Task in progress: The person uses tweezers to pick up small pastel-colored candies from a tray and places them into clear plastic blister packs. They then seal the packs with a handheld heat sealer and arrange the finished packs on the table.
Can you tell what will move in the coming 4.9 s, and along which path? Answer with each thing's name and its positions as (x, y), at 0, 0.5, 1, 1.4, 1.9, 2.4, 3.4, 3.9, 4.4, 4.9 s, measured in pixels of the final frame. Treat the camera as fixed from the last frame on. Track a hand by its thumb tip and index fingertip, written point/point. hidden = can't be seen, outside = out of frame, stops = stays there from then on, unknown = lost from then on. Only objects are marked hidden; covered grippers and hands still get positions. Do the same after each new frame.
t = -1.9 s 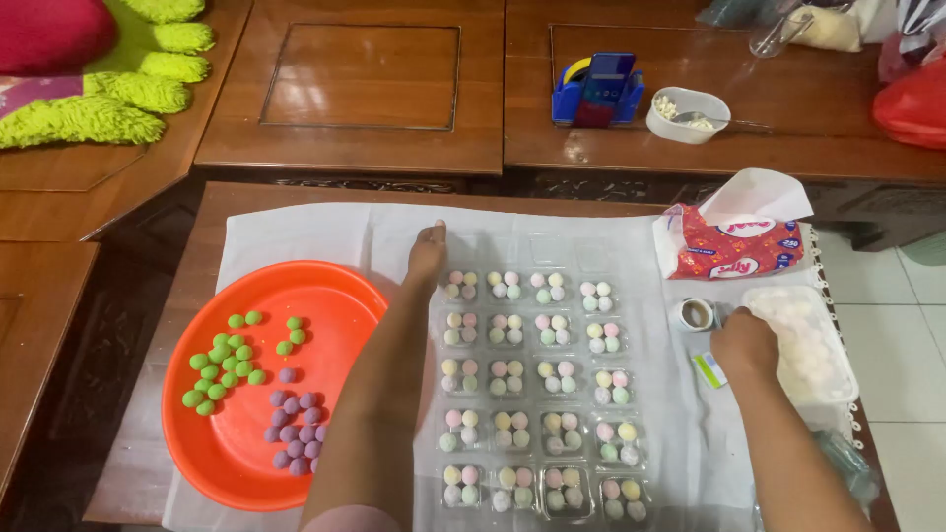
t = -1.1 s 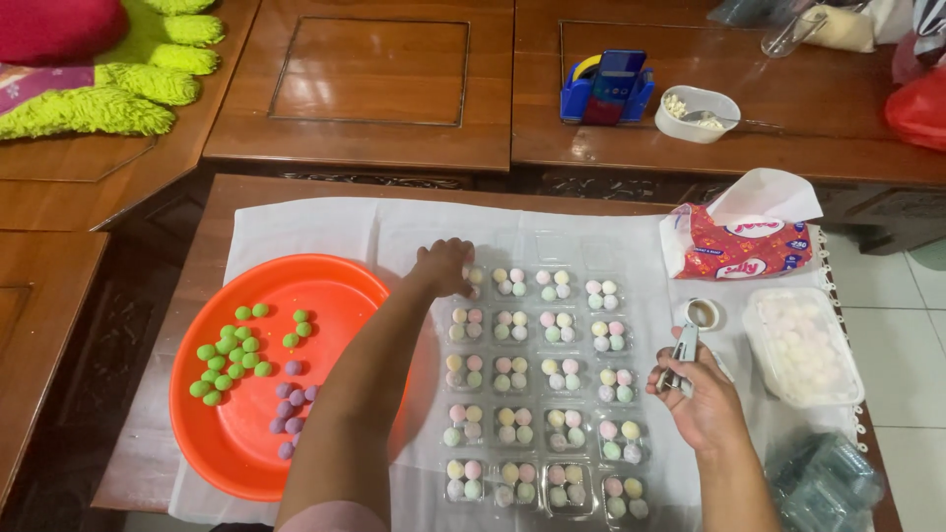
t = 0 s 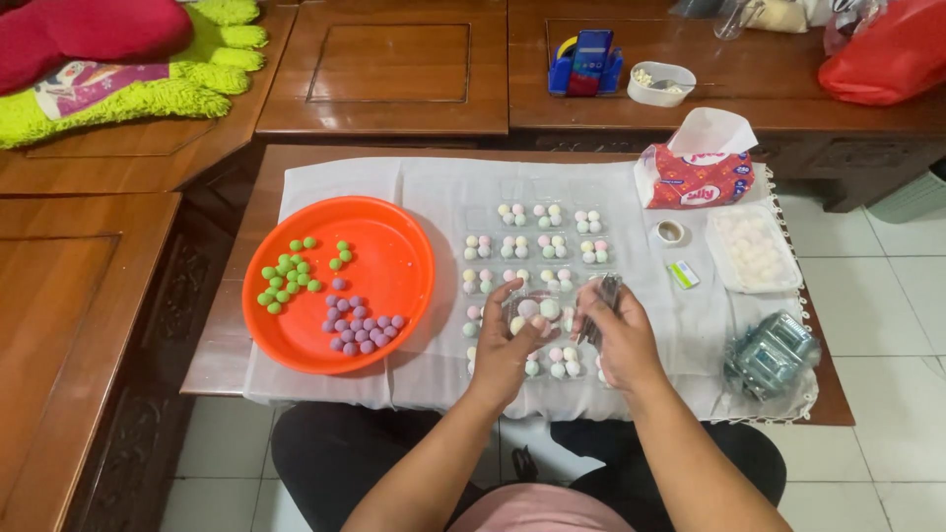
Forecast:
metal stapler: (600, 304) (601, 309) (618, 292) (626, 293) (621, 286) (612, 295) (648, 282) (630, 288) (617, 289) (620, 304)
clear pack of pastel candies: (535, 315) (538, 327) (560, 331) (579, 336) (571, 332) (564, 333) (552, 311) (583, 323) (580, 329) (451, 209)
left hand: (540, 320)/(519, 280) (546, 331)/(514, 287) (584, 343)/(565, 300) (586, 337)/(588, 304) (593, 343)/(566, 312) (573, 361)/(565, 318) (567, 326)/(547, 301) (594, 333)/(591, 294) (592, 345)/(580, 302) (449, 202)/(448, 201)
right hand: (583, 293)/(585, 292) (573, 305)/(579, 307) (623, 273)/(652, 253) (647, 271)/(641, 263) (652, 257)/(645, 255) (636, 275)/(636, 270) (689, 261)/(688, 259) (674, 264)/(671, 261) (653, 260)/(644, 261) (638, 282)/(635, 281)

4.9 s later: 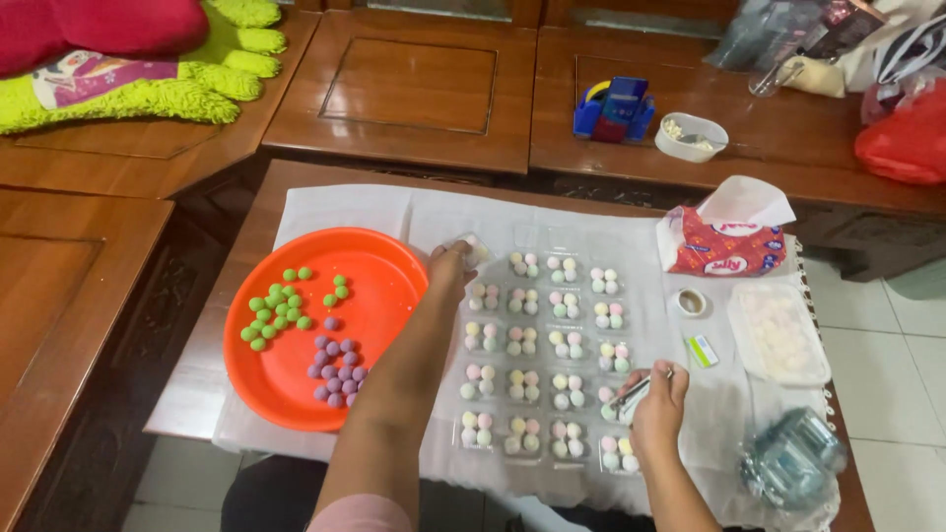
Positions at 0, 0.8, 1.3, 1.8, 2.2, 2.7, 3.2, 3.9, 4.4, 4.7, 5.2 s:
metal stapler: (639, 387) (625, 380) (628, 375) (629, 380) (617, 389) (597, 382) (613, 403) (647, 395) (648, 386) (661, 376) (648, 397)
clear pack of pastel candies: (466, 253) (480, 229) stops
clear pack of pastel candies: (483, 297) (483, 297) (483, 297) (478, 293) (473, 292) (541, 373) (554, 403) (587, 435) (598, 432) (583, 419) (596, 432)
left hand: (464, 246)/(463, 244) (476, 232)/(463, 248) (454, 227)/(455, 235) (472, 304)/(472, 279) (481, 291)/(471, 274) (548, 385)/(526, 351) (566, 409)/(530, 353) (604, 445)/(594, 399) (610, 443)/(602, 398) (593, 435)/(586, 387) (607, 447)/(600, 417)
right hand: (661, 366)/(658, 364) (646, 353)/(643, 350) (650, 347)/(646, 343) (652, 352)/(649, 349) (624, 364)/(619, 354) (574, 368)/(578, 370) (592, 385)/(598, 387) (671, 370)/(688, 363) (698, 359)/(686, 351) (718, 361)/(712, 356) (681, 383)/(662, 369)

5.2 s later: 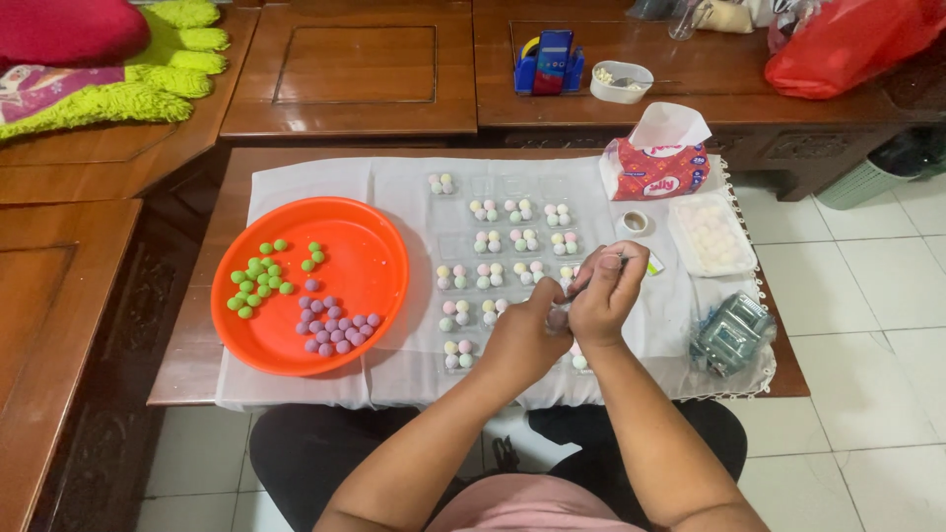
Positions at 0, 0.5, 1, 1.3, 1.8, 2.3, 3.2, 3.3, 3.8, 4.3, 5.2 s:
metal stapler: (594, 276) (622, 260) (605, 262) (606, 267) (621, 277) (619, 278) (598, 271) (598, 270) (600, 271) (612, 295) (546, 306)
clear pack of pastel candies: (556, 316) (526, 291) (563, 293) (569, 299) (477, 284) (435, 181) (444, 212) stops
clear pack of pastel candies: (451, 276) (451, 276) (451, 276) (451, 276) (451, 276) (451, 276) (451, 276) (451, 276) (451, 276) (452, 277) (494, 299)
left hand: (567, 327)/(558, 305) (541, 303)/(523, 288) (575, 305)/(567, 265) (575, 310)/(579, 274) (472, 265)/(464, 269) (424, 175)/(422, 179) (439, 210)/(421, 223) (439, 230)/(423, 227) (433, 240)/(435, 237) (446, 280)/(440, 266) (506, 305)/(490, 290)
right hand: (618, 256)/(603, 252) (663, 235)/(665, 236) (646, 236)/(643, 234) (648, 232)/(640, 231) (657, 253)/(655, 255) (642, 252)/(637, 253) (617, 244)/(615, 245) (618, 242)/(615, 243) (621, 243)/(618, 244) (630, 262)/(627, 263) (526, 293)/(533, 297)

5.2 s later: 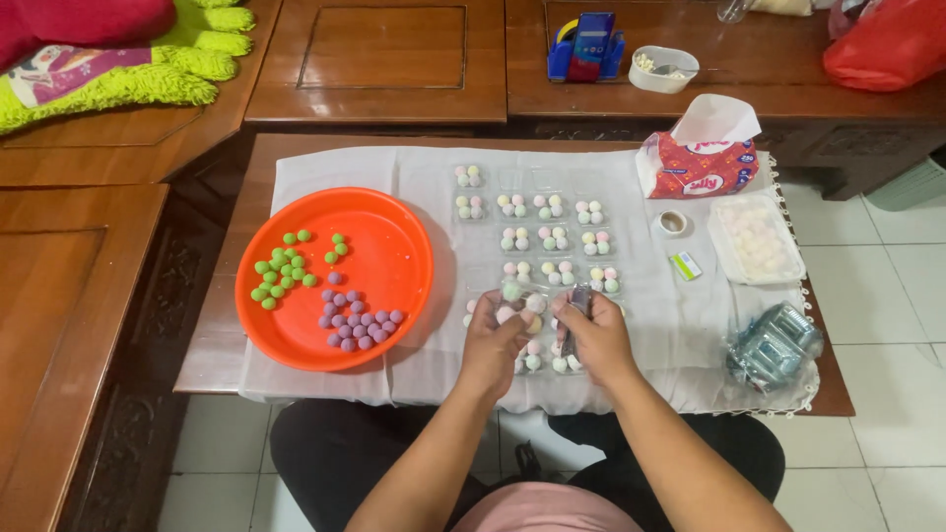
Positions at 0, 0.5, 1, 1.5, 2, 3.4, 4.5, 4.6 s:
metal stapler: (575, 315) (620, 313) (620, 285) (625, 287) (623, 291) (655, 274) (618, 287) (628, 291)
clear pack of pastel candies: (520, 306) (539, 322) (573, 328) (569, 330) (585, 338) (560, 309) (575, 322) (541, 326)
left hand: (533, 313)/(516, 296) (549, 333)/(512, 281) (581, 343)/(574, 298) (583, 338)/(564, 292) (587, 345)/(588, 308) (561, 324)/(554, 296) (579, 332)/(567, 301) (540, 316)/(527, 303)
right hand: (554, 301)/(561, 304) (626, 279)/(626, 281) (647, 258)/(649, 250) (662, 255)/(659, 250) (667, 254)/(656, 252) (698, 245)/(696, 246) (657, 256)/(650, 259) (662, 264)/(660, 266)

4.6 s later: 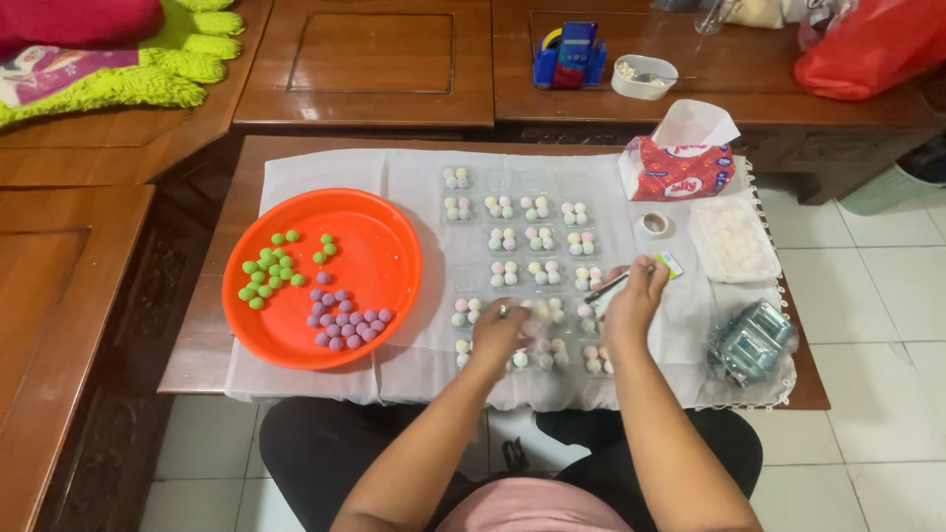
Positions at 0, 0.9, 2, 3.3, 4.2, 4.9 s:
metal stapler: (613, 284) (637, 299) (637, 303) (543, 321) (619, 276) (601, 269)
clear pack of pastel candies: (529, 319) (453, 239) stops
clear pack of pastel candies: (466, 312) (466, 312) (461, 308) (496, 297) (535, 320) (560, 311)
left hand: (528, 310)/(515, 298) (452, 245)/(428, 266) (454, 280)/(448, 272) (494, 301)/(480, 292) (549, 326)/(516, 280) (569, 317)/(575, 288)
right hand: (646, 257)/(643, 259) (668, 269)/(667, 270) (665, 272)/(665, 273) (533, 301)/(531, 305) (639, 248)/(657, 232) (636, 237)/(626, 232)

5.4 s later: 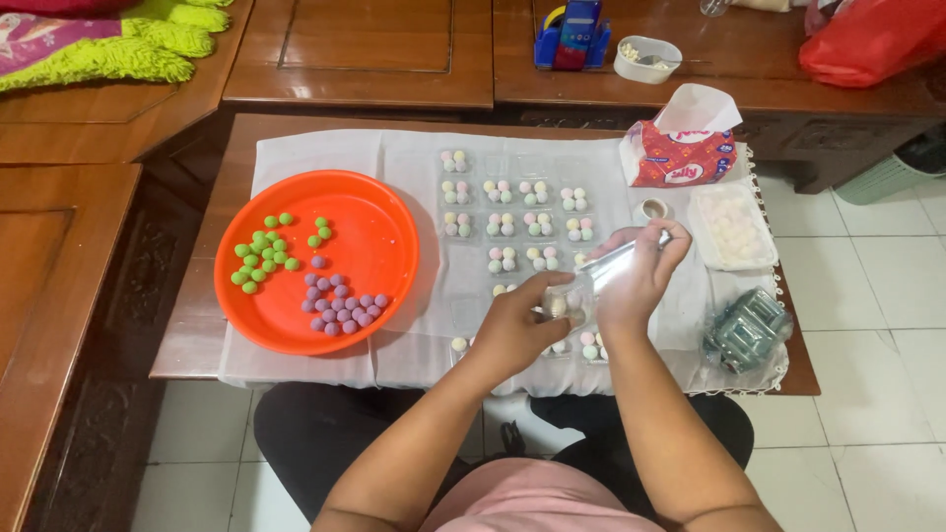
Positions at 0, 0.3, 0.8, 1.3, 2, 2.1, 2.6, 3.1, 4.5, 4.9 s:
metal stapler: (615, 260) (603, 268) (633, 250) (613, 251) (606, 255) (616, 262) (634, 279) (634, 282) (616, 288) (557, 309)
clear pack of pastel candies: (560, 307) (564, 302) (553, 289) (562, 281) (560, 288) (526, 289) (487, 273) (459, 260) (448, 257) (448, 257)
clear pack of pastel candies: (463, 349) (463, 349) (463, 349) (463, 349) (463, 349) (463, 349) (463, 349) (463, 349) (459, 331) (448, 297)
left hand: (564, 327)/(566, 282) (575, 324)/(563, 292) (556, 310)/(547, 277) (577, 295)/(567, 251) (568, 312)/(547, 267) (534, 304)/(506, 274) (456, 260)/(457, 243) (449, 268)/(456, 267) (459, 341)/(450, 315) (458, 305)/(445, 286)
right hand: (660, 227)/(656, 227) (629, 245)/(622, 237) (673, 221)/(677, 218) (650, 224)/(657, 222) (645, 224)/(642, 225) (649, 233)/(647, 236) (661, 250)/(665, 253) (663, 253)/(667, 255) (636, 258)/(640, 259) (545, 286)/(547, 293)

